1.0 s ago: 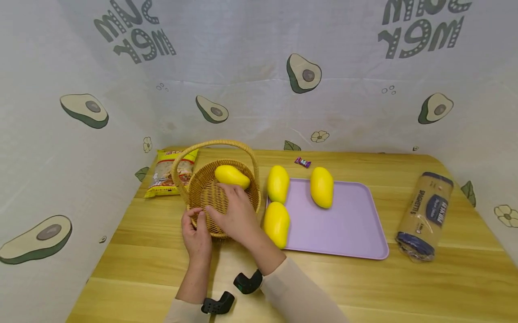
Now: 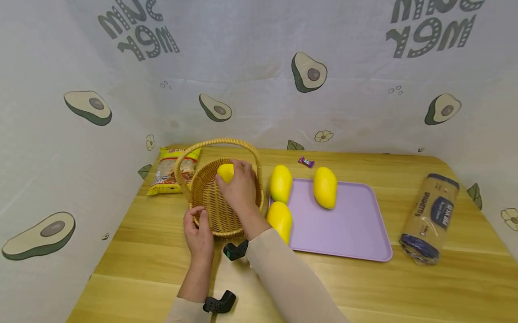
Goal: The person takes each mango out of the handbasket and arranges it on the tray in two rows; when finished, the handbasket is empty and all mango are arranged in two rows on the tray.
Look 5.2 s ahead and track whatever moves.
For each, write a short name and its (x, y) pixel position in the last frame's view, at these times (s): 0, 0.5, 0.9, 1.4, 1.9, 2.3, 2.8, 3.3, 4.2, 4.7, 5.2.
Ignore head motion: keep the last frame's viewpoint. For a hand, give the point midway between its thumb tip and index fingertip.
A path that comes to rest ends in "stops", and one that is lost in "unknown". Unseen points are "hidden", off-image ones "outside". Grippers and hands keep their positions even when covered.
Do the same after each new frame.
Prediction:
yellow mango: (233, 175) (232, 175) (229, 177) (228, 177) (228, 177) (228, 177) (227, 173) (223, 175) (229, 203) (254, 205) (286, 211)
right hand: (232, 168) (234, 170) (235, 173) (236, 174) (237, 175) (237, 175) (236, 171) (232, 173) (236, 200) (263, 203) (296, 207)

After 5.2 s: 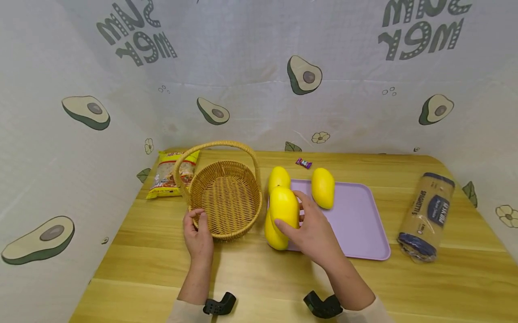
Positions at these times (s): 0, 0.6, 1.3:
yellow mango: (284, 211) (316, 222) (328, 232)
right hand: (294, 207) (328, 215) (340, 222)

